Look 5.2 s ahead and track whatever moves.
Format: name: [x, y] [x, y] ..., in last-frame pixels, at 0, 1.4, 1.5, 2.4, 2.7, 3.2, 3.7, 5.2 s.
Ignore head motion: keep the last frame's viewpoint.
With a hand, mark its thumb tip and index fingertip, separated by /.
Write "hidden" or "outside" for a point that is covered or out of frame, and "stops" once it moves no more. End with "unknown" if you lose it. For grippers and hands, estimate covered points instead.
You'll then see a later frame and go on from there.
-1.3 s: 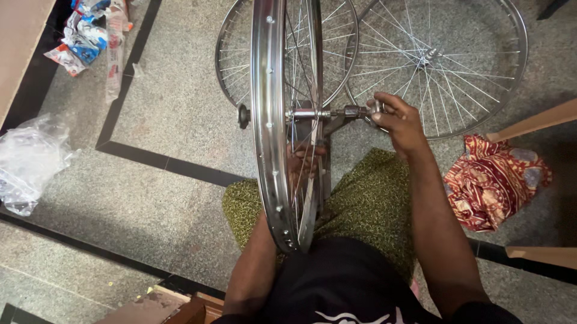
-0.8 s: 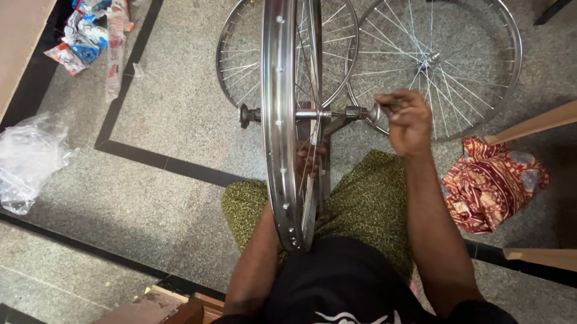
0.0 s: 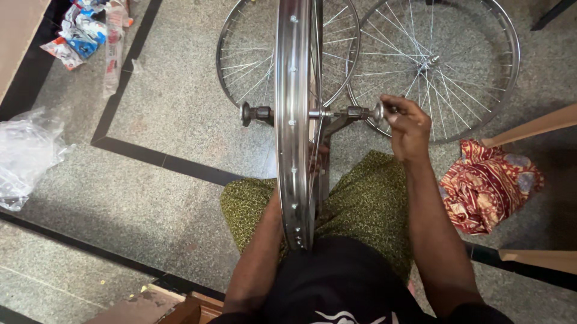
chrome spoked bicycle wheel: [298, 113] [299, 115] [303, 115] [311, 116] [309, 115] [306, 114] [315, 117] [303, 114]
dark metal wheel truing stand: [323, 140] [323, 140] [323, 140] [323, 140] [323, 140] [323, 140] [323, 140] [302, 138]
ring-shaped metal spoke key: [392, 109] hidden hidden hidden hidden hidden hidden [372, 92]
left hand: [305, 147]/[317, 147] [312, 147]/[321, 145] [313, 146]/[320, 141] [319, 155]/[318, 144] [316, 151]/[319, 142] [317, 156]/[321, 149] [317, 161]/[317, 150] [258, 95]/[254, 95]
right hand: [384, 118]/[385, 101] [389, 112]/[391, 93] [378, 121]/[381, 99] [385, 110]/[380, 100] [387, 104]/[378, 100] [391, 97]/[374, 106] [383, 104]/[377, 102] [359, 110]/[360, 106]

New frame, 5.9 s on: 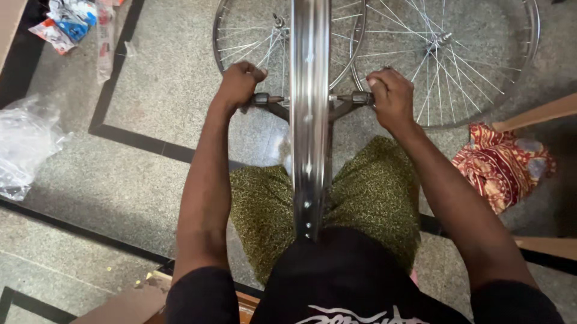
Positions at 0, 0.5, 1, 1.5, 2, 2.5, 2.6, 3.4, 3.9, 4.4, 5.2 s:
ring-shaped metal spoke key: [386, 70] [384, 72] [364, 153] [345, 172] [348, 169] [347, 166] [363, 159] [372, 88] [373, 99] [377, 112] [376, 107]
left hand: [264, 76]/[258, 83] [265, 78]/[254, 73] [284, 96]/[292, 82] [303, 217]/[301, 206] [307, 224]/[301, 211] [266, 154]/[256, 144] [246, 108]/[233, 99] [259, 77]/[255, 77] [263, 86]/[254, 80] [263, 86]/[256, 85] [258, 77]/[255, 75]
right hand: [374, 84]/[371, 85] [366, 80]/[374, 88] [365, 151]/[361, 142] [344, 168]/[341, 161] [349, 169]/[346, 162] [349, 163]/[347, 156] [358, 152]/[359, 149] [368, 86]/[368, 99] [367, 95]/[368, 109] [372, 99]/[372, 107] [373, 91]/[374, 96]

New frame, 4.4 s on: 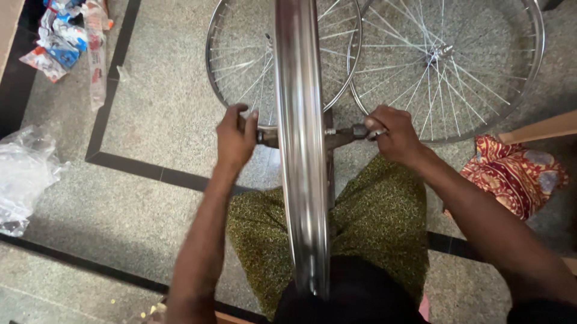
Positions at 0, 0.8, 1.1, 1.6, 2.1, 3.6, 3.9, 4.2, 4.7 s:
chrome spoked bicycle wheel: [301, 133] [301, 133] [301, 133] [303, 120] [298, 120] [302, 130] [309, 114] [309, 119] [307, 119]
ring-shaped metal spoke key: [377, 133] [375, 128] [381, 118] [363, 185] [359, 189] [353, 190] stops
left hand: [255, 113]/[248, 111] [248, 103]/[246, 101] [245, 102]/[246, 99] [292, 197]/[294, 195] [308, 216]/[303, 204] [288, 218]/[302, 224] [293, 236]/[293, 233] [308, 246]/[305, 232] [309, 252]/[307, 231]
right hand: [371, 120]/[371, 127] [372, 112]/[372, 115] [384, 102]/[376, 100] [360, 187]/[355, 180] [356, 185]/[354, 178] [353, 186]/[350, 180] [350, 188]/[348, 182] stops

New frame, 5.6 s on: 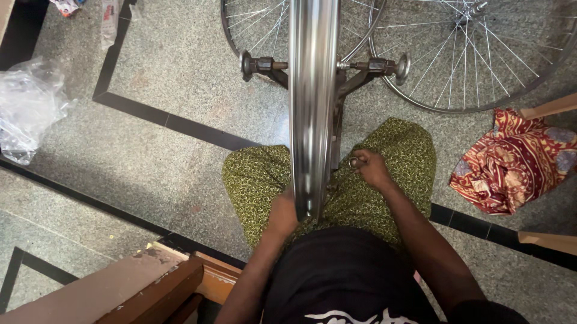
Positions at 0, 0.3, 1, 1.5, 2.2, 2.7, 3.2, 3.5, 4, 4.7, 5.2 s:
chrome spoked bicycle wheel: [314, 67] [307, 64] [307, 64] [307, 64] [303, 59] [307, 62] [312, 62] [317, 61] stops
ring-shaped metal spoke key: [355, 163] [355, 159] [354, 159] [351, 162] hidden hidden hidden hidden hidden [411, 84] [397, 62]
left hand: [309, 204]/[305, 191] [299, 159]/[300, 162] [296, 131]/[310, 141] [295, 142]/[303, 146] [273, 41]/[276, 42] [274, 141]/[301, 138] [297, 181]/[301, 181] [309, 202]/[306, 180] [311, 202]/[309, 184] [303, 188]/[301, 183] [252, 88]/[264, 98]
right hand: [354, 161]/[353, 153] [352, 157]/[352, 151] [352, 158]/[352, 150] [346, 161]/[343, 157] [323, 148]/[329, 146] [329, 150]/[330, 147] [331, 151]/[333, 146] [332, 150]/[333, 148] [331, 151]/[331, 147] [407, 71]/[404, 66] [393, 37]/[391, 57]

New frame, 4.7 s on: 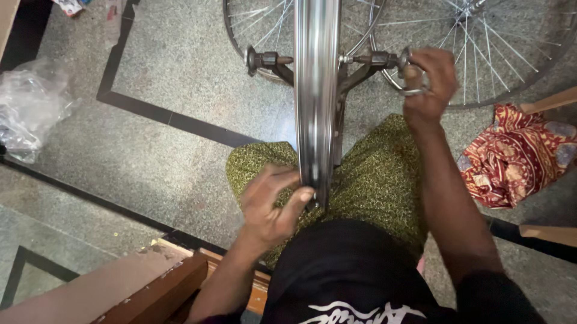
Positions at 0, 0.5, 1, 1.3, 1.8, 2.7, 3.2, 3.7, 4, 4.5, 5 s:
dark metal wheel truing stand: [340, 92] [344, 95] [342, 105] [343, 109] [341, 103] [343, 103] [340, 103] [340, 100] [338, 93] [342, 99] [342, 99]
ring-shaped metal spoke key: [414, 83] [400, 60] [393, 90] [393, 74] [391, 70] [396, 86] [394, 83] [391, 66] [394, 57] [385, 153] [366, 155]
left hand: [307, 187]/[305, 182] [255, 87]/[267, 98] [274, 55]/[272, 60] [268, 50]/[267, 50] [263, 47]/[264, 49] [260, 49]/[263, 50] [257, 48]/[262, 50] [261, 40]/[262, 41] outside [292, 144]/[301, 151] [315, 202]/[314, 190]
right hand: [410, 69]/[408, 65] [395, 36]/[394, 56] [386, 73]/[387, 76] [388, 72]/[384, 82] [389, 68]/[384, 79] [385, 74]/[387, 75] [382, 67]/[387, 70] [389, 65]/[382, 69] [384, 50]/[383, 61] [384, 147]/[380, 147] [364, 152]/[362, 148]

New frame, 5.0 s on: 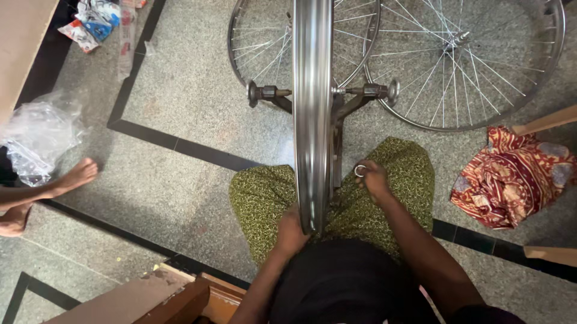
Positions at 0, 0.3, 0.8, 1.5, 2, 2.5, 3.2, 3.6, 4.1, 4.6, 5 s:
chrome spoked bicycle wheel: [313, 92] [309, 91] [313, 91] [304, 87] [308, 91] [330, 85] [363, 98] [337, 90] [328, 89] [326, 87] [333, 89]
dark metal wheel truing stand: [336, 118] [336, 118] [336, 118] [340, 110] [338, 119] [348, 127] [332, 127] [328, 119] [346, 116] [353, 115] [353, 118]
ring-shaped metal spoke key: [361, 171] [358, 171] [356, 172] [417, 92] [387, 91] [409, 109] [422, 89] [405, 81] [404, 77] [413, 87] [420, 104]
left hand: [310, 218]/[309, 206] [317, 224]/[318, 209] [320, 220]/[316, 213] [327, 240]/[313, 214] [328, 207]/[317, 197] [306, 193]/[298, 180] [353, 230]/[347, 218] [345, 212]/[336, 198] [346, 214]/[335, 202] [331, 207]/[324, 209] [325, 229]/[324, 204]
right hand: [359, 168]/[357, 164] [355, 169]/[353, 164] [355, 171]/[352, 165] [424, 77]/[403, 80] [380, 84]/[377, 85] [409, 97]/[407, 97] [412, 84]/[406, 86] [403, 69]/[398, 73] [400, 70]/[396, 70] [411, 77]/[409, 76] [423, 90]/[423, 85]

